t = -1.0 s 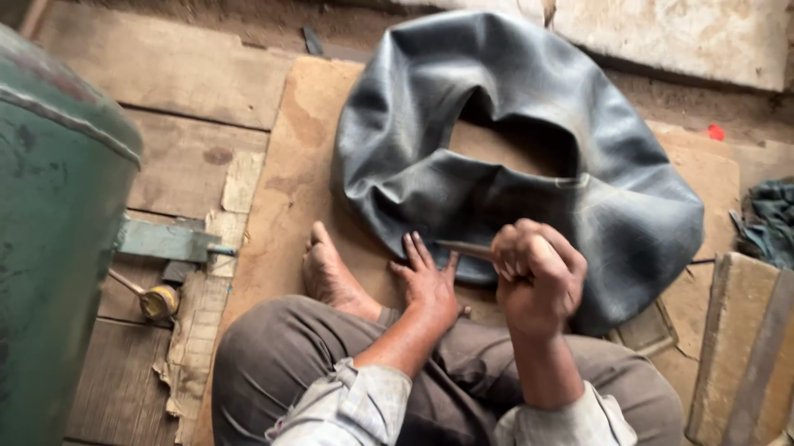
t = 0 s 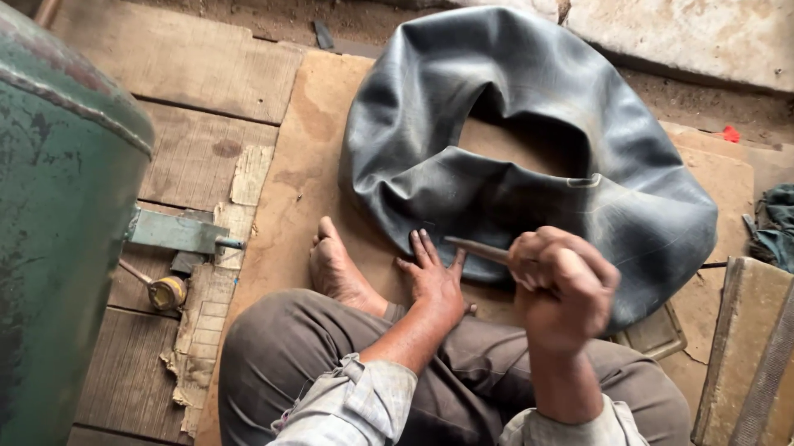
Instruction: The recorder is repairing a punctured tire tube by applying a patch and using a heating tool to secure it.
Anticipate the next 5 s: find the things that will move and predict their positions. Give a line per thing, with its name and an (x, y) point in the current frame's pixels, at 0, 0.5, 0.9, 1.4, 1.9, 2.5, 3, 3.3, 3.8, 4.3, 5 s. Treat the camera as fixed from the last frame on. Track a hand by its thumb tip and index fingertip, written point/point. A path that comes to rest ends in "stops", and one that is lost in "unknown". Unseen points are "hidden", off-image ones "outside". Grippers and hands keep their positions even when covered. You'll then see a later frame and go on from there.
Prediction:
slim metal rod tool: (484, 250) (487, 250) (481, 254) (478, 249) (482, 251) (471, 254) (468, 246) (466, 249) (474, 247) (480, 246) (481, 250)
right hand: (557, 258)/(543, 283) (571, 258)/(552, 282) (548, 249)/(534, 274) (559, 253)/(542, 279) (576, 257)/(549, 271) (535, 245)/(527, 271) (529, 244)/(522, 271) (540, 250)/(531, 275) (528, 250)/(513, 264) (547, 253)/(520, 269) (533, 247)/(528, 271)

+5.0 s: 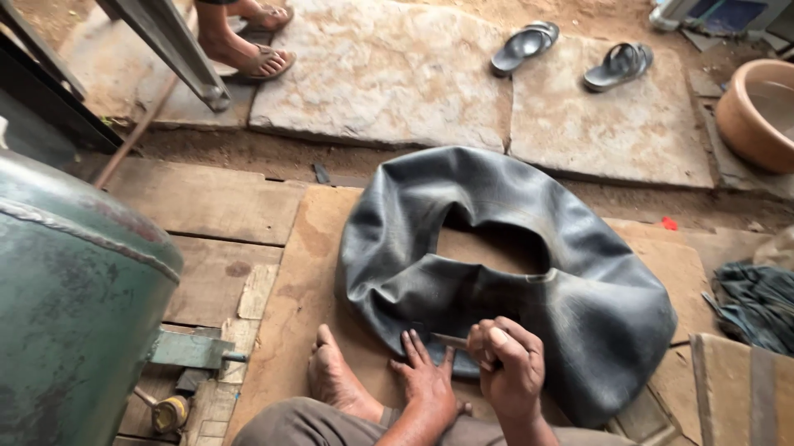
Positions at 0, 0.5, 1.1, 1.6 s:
right hand: (497, 334)/(498, 357) (497, 335)/(496, 356) (518, 342)/(514, 361) (530, 335)/(524, 360)

